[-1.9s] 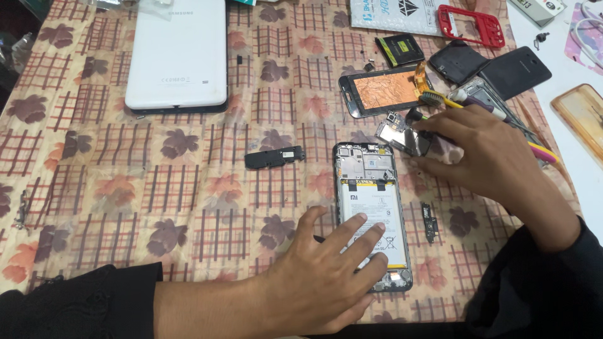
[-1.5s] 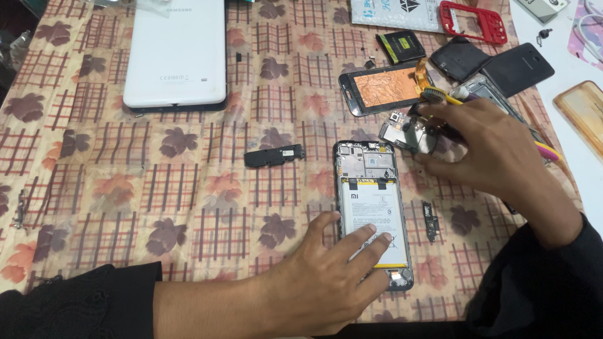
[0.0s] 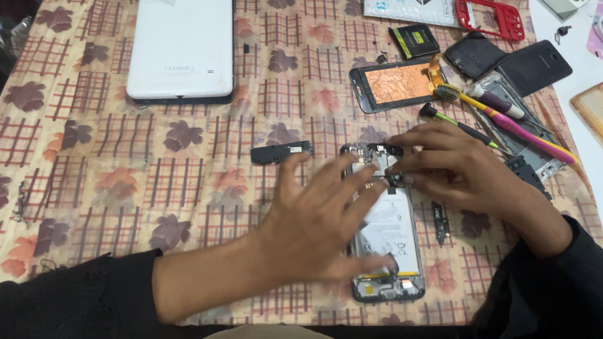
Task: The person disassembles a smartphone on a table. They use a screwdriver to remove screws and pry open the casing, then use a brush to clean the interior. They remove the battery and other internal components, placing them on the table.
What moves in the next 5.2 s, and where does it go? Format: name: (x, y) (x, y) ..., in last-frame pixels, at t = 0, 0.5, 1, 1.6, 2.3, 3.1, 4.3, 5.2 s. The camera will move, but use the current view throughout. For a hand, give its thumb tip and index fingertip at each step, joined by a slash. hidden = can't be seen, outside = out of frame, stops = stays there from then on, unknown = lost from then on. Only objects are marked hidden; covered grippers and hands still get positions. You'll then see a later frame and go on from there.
black and silver ribbon cable: (377, 261) (377, 261) (377, 261) (377, 261) (377, 261) (381, 232) (384, 229) (381, 226)
left hand: (385, 262)/(369, 185) (372, 245)/(360, 180) (372, 246)/(366, 183) (370, 244)/(364, 185) (368, 229)/(369, 184) (335, 214)/(364, 189) (341, 206)/(372, 177) (342, 199)/(373, 180)
right hand: (409, 186)/(394, 169) (412, 187)/(407, 171) (412, 195)/(401, 182) (405, 195)/(398, 180) (424, 185)/(412, 181) (402, 236)/(398, 228) (400, 238)/(404, 226) (410, 236)/(396, 225)

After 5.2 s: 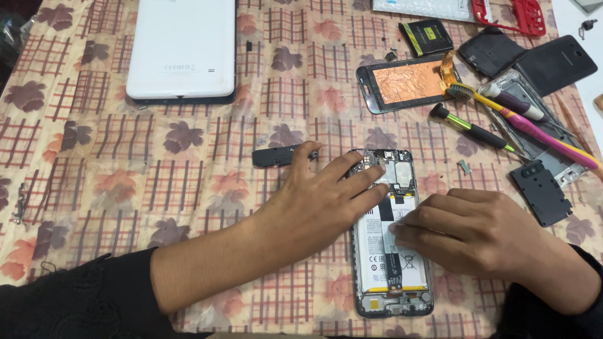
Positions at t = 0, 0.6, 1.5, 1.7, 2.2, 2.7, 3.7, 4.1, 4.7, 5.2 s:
left hand: (347, 203)/(380, 185) (349, 204)/(383, 182) (353, 202)/(381, 185) (351, 205)/(382, 186) (351, 203)/(379, 186) (350, 201)/(381, 183) (352, 209)/(375, 188) (359, 204)/(383, 184) (357, 205)/(382, 183) (359, 200)/(381, 185)
right hand: (418, 244)/(404, 232) (417, 243)/(406, 233) (403, 236)/(414, 231) (402, 235)/(412, 230) (401, 238)/(411, 229) stops

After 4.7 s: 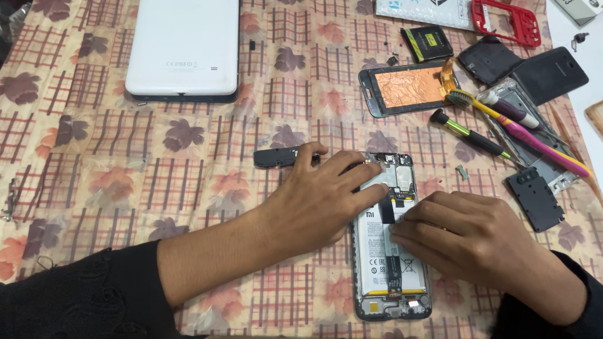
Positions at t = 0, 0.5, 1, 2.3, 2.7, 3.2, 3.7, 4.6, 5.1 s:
black loudspeaker module: (281, 156) (281, 156) (281, 156) (281, 156) (281, 156) (281, 156) (281, 156) (307, 151) (388, 275)
left hand: (356, 207)/(382, 185) (359, 201)/(381, 186) (361, 206)/(389, 188) (354, 199)/(382, 186) (355, 212)/(377, 189) (350, 207)/(376, 190) (352, 205)/(378, 188) (293, 152)/(292, 139) (395, 285)/(393, 269)
right hand: (400, 242)/(409, 234) (401, 242)/(407, 232) (402, 243)/(407, 233) (403, 243)/(407, 233) (404, 244)/(411, 236) (401, 244)/(408, 236) (402, 243)/(410, 235) (436, 189)/(444, 181) (428, 288)/(418, 272)

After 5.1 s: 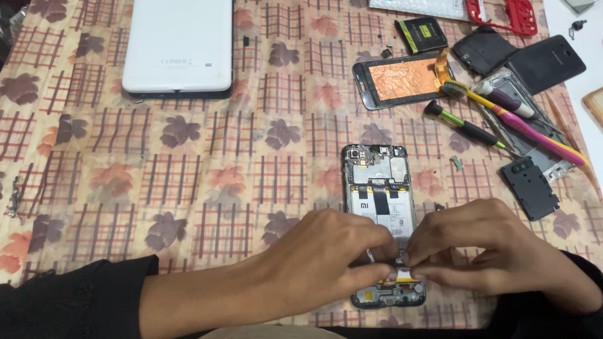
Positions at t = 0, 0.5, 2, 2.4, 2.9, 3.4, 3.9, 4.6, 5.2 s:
black loudspeaker module: (382, 264) (383, 262) (308, 149) stops
small black charging circuit board: (440, 208) hidden (398, 295) (401, 292) (409, 287) (411, 290) (412, 293) (408, 288) (407, 287)
left hand: (389, 273)/(387, 257) (383, 269)/(388, 256) (386, 326)/(370, 288) (381, 305)/(363, 300) (381, 305)/(364, 302) (405, 317)/(392, 292) (405, 310)/(400, 306) (397, 297)/(399, 277) (394, 320)/(379, 297)
right hand: (422, 276)/(413, 261) (431, 269)/(425, 253) (423, 321)/(426, 306) (424, 322)/(420, 304) (437, 322)/(437, 299) (430, 324)/(422, 303) (454, 324)/(440, 315) (435, 306)/(417, 301) (431, 306)/(422, 297)

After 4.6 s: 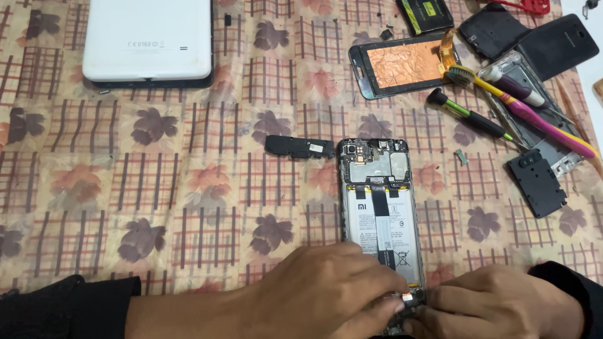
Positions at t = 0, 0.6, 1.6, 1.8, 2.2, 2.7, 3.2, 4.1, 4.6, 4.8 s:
small black charging circuit board: (407, 311) (401, 306) (404, 301) (402, 301) (404, 300) (403, 298) (404, 302) (419, 319) outside outside
left hand: (393, 312)/(395, 287) (389, 332)/(374, 307) (385, 325)/(373, 313) (381, 322)/(368, 310) (379, 318)/(372, 307) (375, 317)/(369, 303) (377, 317)/(378, 298) (378, 334)/(391, 313) outside/(396, 313) (384, 338)/(403, 313)
right hand: (431, 315)/(413, 310) (428, 316)/(418, 306) (427, 295)/(419, 284) (421, 295)/(414, 281) (422, 296)/(413, 279) (423, 301)/(415, 286) (426, 305)/(412, 290) (439, 290)/(422, 291) (443, 283)/(440, 270) (445, 329)/(445, 319)

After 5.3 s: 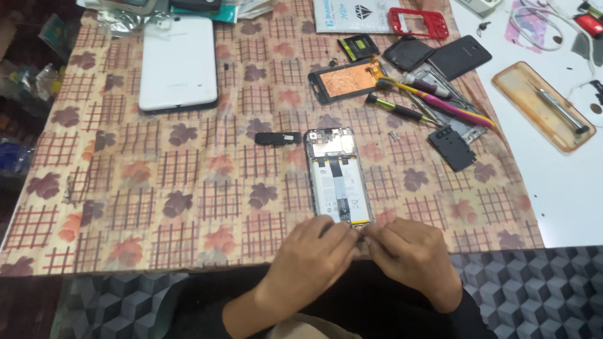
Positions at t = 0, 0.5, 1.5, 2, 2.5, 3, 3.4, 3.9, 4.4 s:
black loudspeaker module: (278, 138) (278, 138) (353, 228) (346, 236) stops
black and green screwdriver: (399, 109) (399, 109) (399, 109) (399, 109) (399, 109) (399, 109) (399, 109) (398, 110) (433, 189)
left hand: (349, 251)/(350, 232) (325, 231)/(334, 206) (335, 241)/(334, 216) (337, 248)/(336, 222) (335, 246)/(334, 223) (332, 247)/(335, 233) (342, 261)/(345, 236) (342, 260)/(342, 238) (337, 256)/(340, 234)
right hand: (372, 236)/(369, 229) (386, 234)/(373, 217) (382, 229)/(383, 210) (372, 236)/(369, 227) (372, 235)/(369, 226) (365, 235)/(368, 226) (377, 241)/(376, 231) (412, 121)/(406, 96) (411, 204)/(506, 160)

